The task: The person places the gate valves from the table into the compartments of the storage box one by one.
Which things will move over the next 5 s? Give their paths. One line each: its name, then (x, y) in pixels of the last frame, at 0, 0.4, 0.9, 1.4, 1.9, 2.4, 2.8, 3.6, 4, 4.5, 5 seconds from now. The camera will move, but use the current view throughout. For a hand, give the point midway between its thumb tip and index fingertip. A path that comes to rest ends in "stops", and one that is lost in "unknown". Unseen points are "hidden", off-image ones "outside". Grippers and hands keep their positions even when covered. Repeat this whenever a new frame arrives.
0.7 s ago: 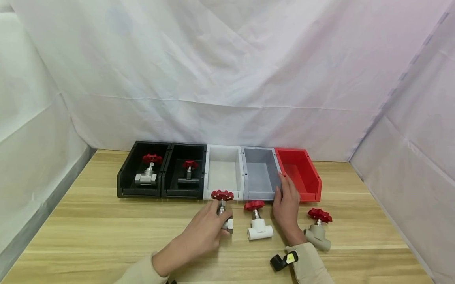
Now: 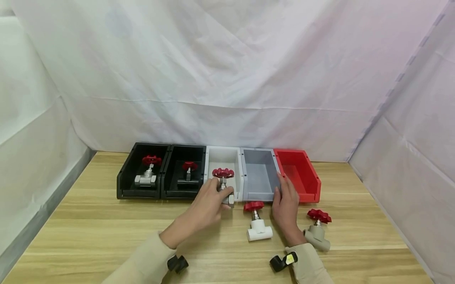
silver metal gate valve with red handwheel: (223, 189) (223, 177) (223, 172) (225, 169) (226, 170) (226, 173) stops
left hand: (232, 200) (231, 187) (230, 180) (232, 177) (233, 177) (232, 183) (235, 183) (235, 184) (235, 181) (228, 177) (209, 179)

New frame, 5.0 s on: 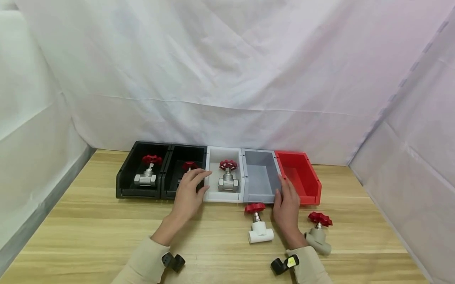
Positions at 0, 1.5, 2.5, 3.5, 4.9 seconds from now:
right hand: (279, 184) (282, 185) (262, 221) (252, 233) (251, 241)

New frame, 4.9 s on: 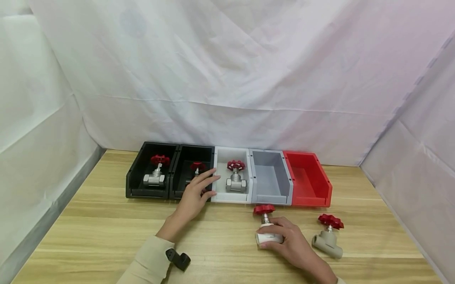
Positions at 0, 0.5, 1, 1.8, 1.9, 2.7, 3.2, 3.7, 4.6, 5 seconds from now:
white plastic gate valve with red handwheel: (267, 226) (266, 227) (268, 223) (271, 211) (271, 209) (275, 192) (275, 184) (272, 179) (268, 177) (266, 176)
right hand: (259, 242) (259, 241) (259, 237) (263, 225) (264, 223) (268, 205) (269, 195) (265, 190) (260, 188) (258, 187)

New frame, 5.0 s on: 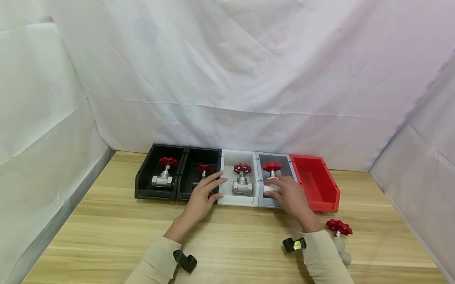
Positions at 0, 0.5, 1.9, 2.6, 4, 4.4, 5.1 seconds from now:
right hand: (265, 190) (263, 190) (266, 189) (266, 191) (303, 221) (315, 225) (325, 227)

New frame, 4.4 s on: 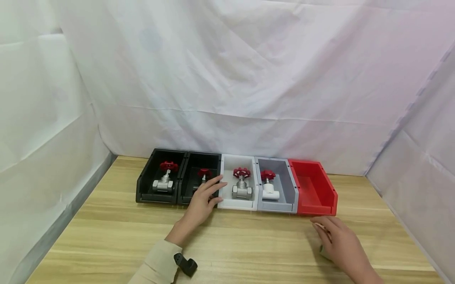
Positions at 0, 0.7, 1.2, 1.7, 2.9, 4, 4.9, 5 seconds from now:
beige plastic gate valve with red handwheel: (333, 248) (333, 248) (333, 248) (334, 245) (327, 240) (322, 238) (322, 231) (323, 229)
right hand: (313, 228) (323, 230) (332, 239) (328, 245) (323, 256) (320, 251) (319, 246) (320, 245)

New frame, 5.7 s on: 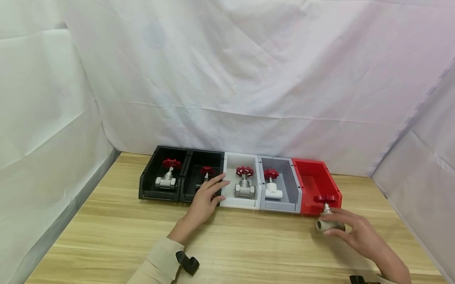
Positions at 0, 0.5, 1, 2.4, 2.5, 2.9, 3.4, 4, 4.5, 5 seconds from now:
beige plastic gate valve with red handwheel: (328, 216) (323, 203) (319, 196) (314, 188) (314, 188) (312, 189) stops
right hand: (325, 229) (320, 216) (316, 209) (311, 201) stops

